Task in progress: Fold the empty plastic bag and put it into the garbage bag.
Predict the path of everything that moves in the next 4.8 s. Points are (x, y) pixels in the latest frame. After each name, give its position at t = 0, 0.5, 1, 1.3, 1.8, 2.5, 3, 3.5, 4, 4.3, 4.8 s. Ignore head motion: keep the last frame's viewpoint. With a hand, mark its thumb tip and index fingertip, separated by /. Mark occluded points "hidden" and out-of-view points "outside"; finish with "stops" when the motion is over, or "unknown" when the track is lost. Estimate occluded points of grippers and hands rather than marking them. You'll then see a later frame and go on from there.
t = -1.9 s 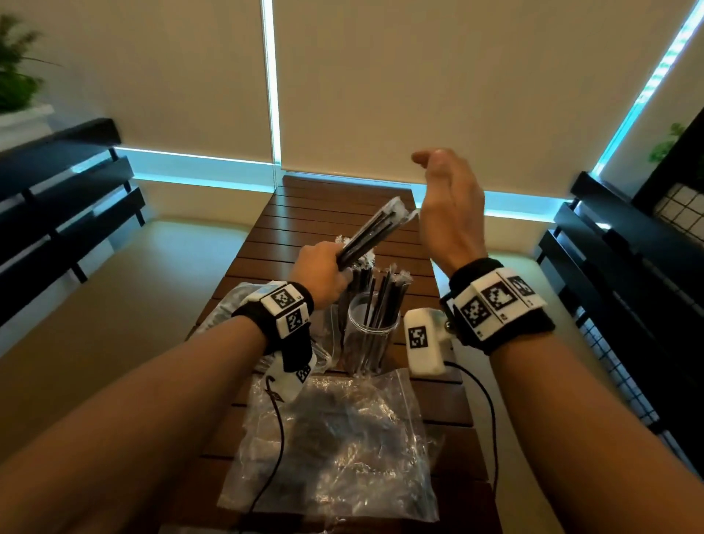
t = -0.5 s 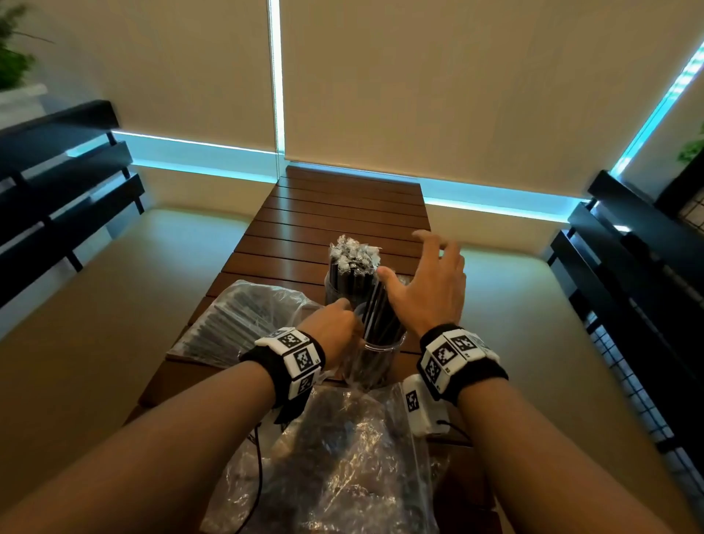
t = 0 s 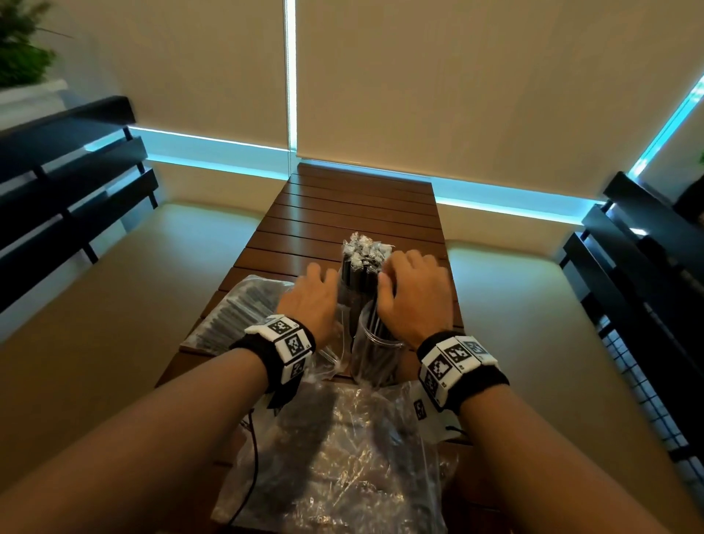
clear plastic bag of wrapped straws: (253, 315) (249, 322) (197, 313) (199, 307) (223, 299) (267, 322) (276, 357) stops
bunch of wrapped black straws: hidden hidden hidden hidden hidden (335, 317) (378, 278) (332, 211) (341, 178) (368, 217) (378, 259)
left hand: (338, 326)/(332, 286) (282, 300)/(286, 301) (270, 313)/(282, 312) (270, 311)/(281, 309) (278, 304)/(288, 308) (306, 295)/(296, 299) (337, 295)/(338, 302) (373, 195)/(371, 215) (388, 138)/(362, 175) (412, 223)/(379, 246) (394, 282)/(372, 291)
right hand: (380, 274)/(385, 274) (304, 343)/(301, 340) (274, 352)/(273, 345) (274, 361)/(274, 349) (286, 336)/(282, 333) (365, 341)/(371, 334) (408, 297)/(414, 301) (353, 287)/(355, 264) (352, 311)/(368, 328) (367, 302)/(363, 296) (378, 180)/(379, 189)

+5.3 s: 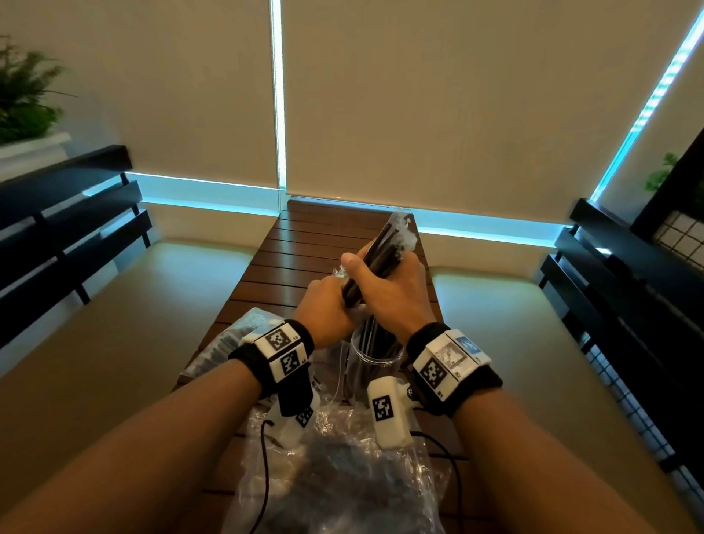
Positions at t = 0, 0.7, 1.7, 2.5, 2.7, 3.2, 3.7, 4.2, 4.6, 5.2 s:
clear plastic bag of wrapped straws: (242, 341) (242, 341) (242, 341) (254, 337) (248, 343) (251, 345) (252, 345) (245, 340) (246, 337) (257, 339)
bunch of wrapped black straws: (363, 275) (392, 304) hidden hidden hidden hidden hidden hidden hidden hidden
left hand: (366, 307)/(357, 316) (354, 350)/(360, 352) (361, 346)/(359, 348) (280, 355)/(281, 344) (252, 386)/(252, 384) (249, 389)/(250, 387) (248, 389)/(248, 389) (249, 390)/(248, 389) (254, 385)/(246, 385) (263, 385)/(258, 386)
right hand: (348, 250)/(355, 260) (390, 271)/(396, 288) (371, 310)/(366, 306) (311, 377)/(311, 370) (295, 374)/(300, 379) (308, 387)/(313, 374) (286, 363)/(300, 364) (274, 364)/(276, 371) (277, 364)/(282, 370) (315, 357)/(323, 356)

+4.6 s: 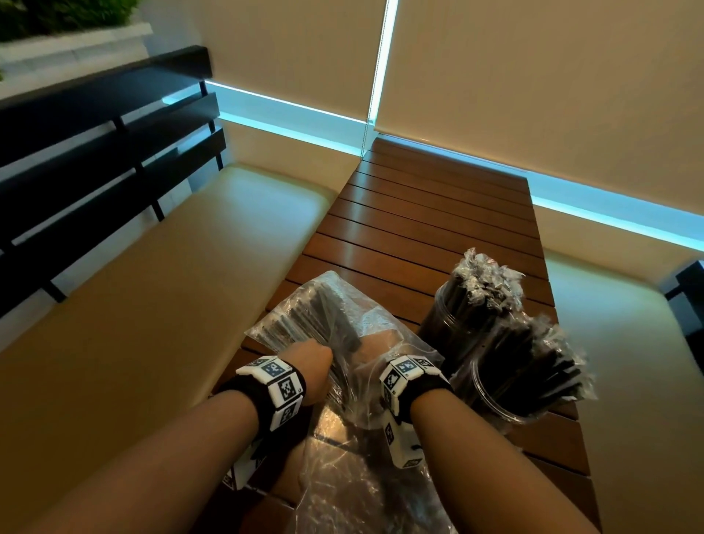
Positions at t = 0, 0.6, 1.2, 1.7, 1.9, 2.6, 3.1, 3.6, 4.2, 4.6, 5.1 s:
clear plastic bag of wrapped straws: (332, 328) (348, 338) (361, 350) hidden hidden hidden hidden hidden hidden (484, 517) (360, 431)
bunch of wrapped black straws: hidden (396, 352) (557, 333) (486, 235) (479, 234) (527, 288) (633, 325) (539, 358) hidden hidden hidden
left hand: (327, 373)/(316, 369) (338, 378)/(330, 374) (344, 379)/(332, 360) (562, 290)/(531, 287) (559, 242)/(534, 283) (518, 304)/(519, 336) (480, 381)/(473, 356) (481, 391)/(471, 392) (484, 389)/(479, 384) (400, 349)/(401, 346) (388, 329)/(386, 334)
right hand: (358, 357)/(361, 363) (418, 375)/(424, 371) (605, 364)/(609, 369) (469, 304)/(484, 264) (439, 334)/(460, 286) (631, 209)/(645, 199) (685, 264)/(675, 310) (521, 338)/(566, 329) (516, 337)/(523, 311) (451, 343)/(465, 363) (367, 355)/(363, 346)

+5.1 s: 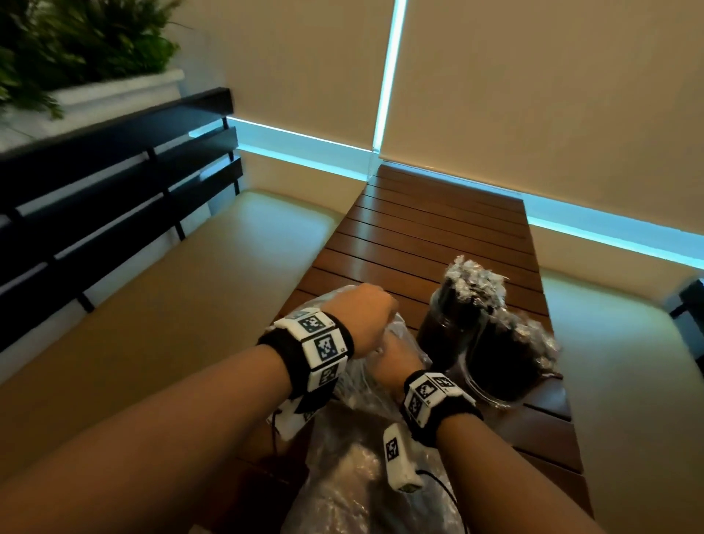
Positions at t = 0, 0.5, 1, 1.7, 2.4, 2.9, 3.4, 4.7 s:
clear plastic bag of wrapped straws: (350, 336) (330, 312) (345, 312) (382, 347) (359, 323) stops
bunch of wrapped black straws: hidden hidden hidden (492, 277) (490, 236) (520, 278) (511, 270) hidden
left hand: (386, 322)/(384, 325) (375, 321)/(378, 327) (371, 308)/(378, 312) (408, 318)/(401, 312) (506, 260)/(480, 273) (532, 297)/(523, 308) (576, 266)/(533, 276) (534, 339)/(549, 291)
right hand: (369, 350)/(366, 343) (357, 355)/(357, 348) (364, 341)/(363, 335) (505, 307)/(521, 308) (670, 194)/(648, 194) (601, 216)/(548, 209) (487, 377)/(533, 306) (482, 360)/(546, 307)

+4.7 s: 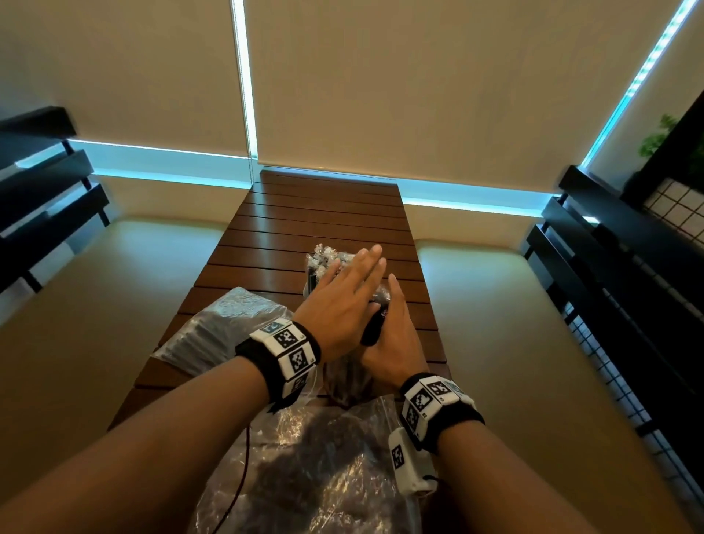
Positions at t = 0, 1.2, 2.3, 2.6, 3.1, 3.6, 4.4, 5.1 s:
clear plastic bag of wrapped straws: (233, 330) (233, 330) (233, 330) (233, 330) (225, 334) (212, 336) (212, 334) (222, 342)
left hand: (375, 303)/(380, 260) (340, 336)/(331, 325) (352, 347)/(345, 353) (352, 341)/(325, 343) (264, 339)/(255, 319) (232, 321)/(244, 323) (233, 316)/(241, 318) (259, 322)/(253, 325)
right hand: (345, 333)/(386, 274) (341, 335)/(378, 272) (347, 333)/(366, 292) (359, 300)/(374, 267) (288, 339)/(287, 342) (246, 356)/(249, 351) (244, 354)/(241, 346) (326, 301)/(354, 299)

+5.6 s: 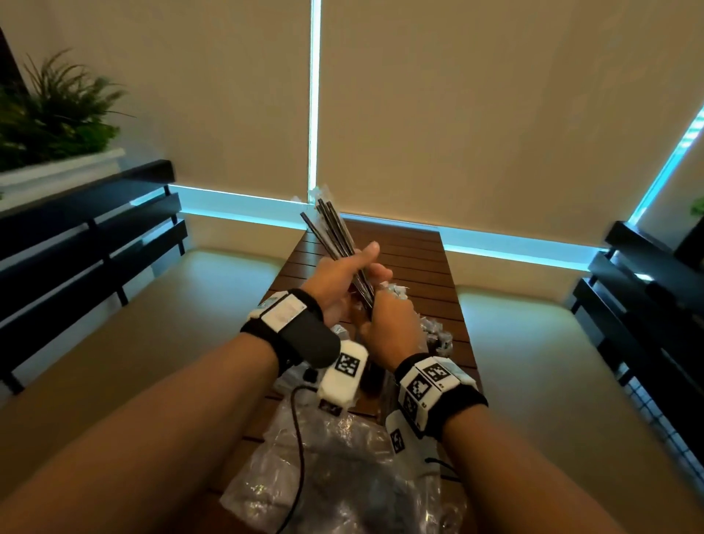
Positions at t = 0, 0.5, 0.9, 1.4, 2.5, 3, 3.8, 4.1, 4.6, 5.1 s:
clear plastic bag of wrapped straws: (297, 369) (297, 369) (297, 369) (297, 369) (297, 369) (297, 369) (279, 344) (269, 346) (266, 345) (278, 337)
bunch of wrapped black straws: (350, 262) (368, 287) (366, 278) (410, 282) hidden hidden hidden hidden hidden hidden
left hand: (379, 253)/(378, 268) (376, 298)/(366, 306) (392, 282)/(377, 290) (442, 278)/(423, 287) (416, 327)/(414, 302) (437, 347)/(436, 312) (307, 342)/(309, 342) (304, 338)/(306, 339) (310, 342)/(318, 340) (308, 334)/(314, 333)
right hand: (356, 311)/(362, 299) (425, 221)/(414, 221) (413, 269)/(419, 255) (386, 358)/(419, 325) (391, 364)/(418, 341) (391, 355)/(434, 317) (328, 339)/(333, 348) (312, 371)/(308, 372) (307, 387)/(313, 377) (311, 376)/(314, 365)

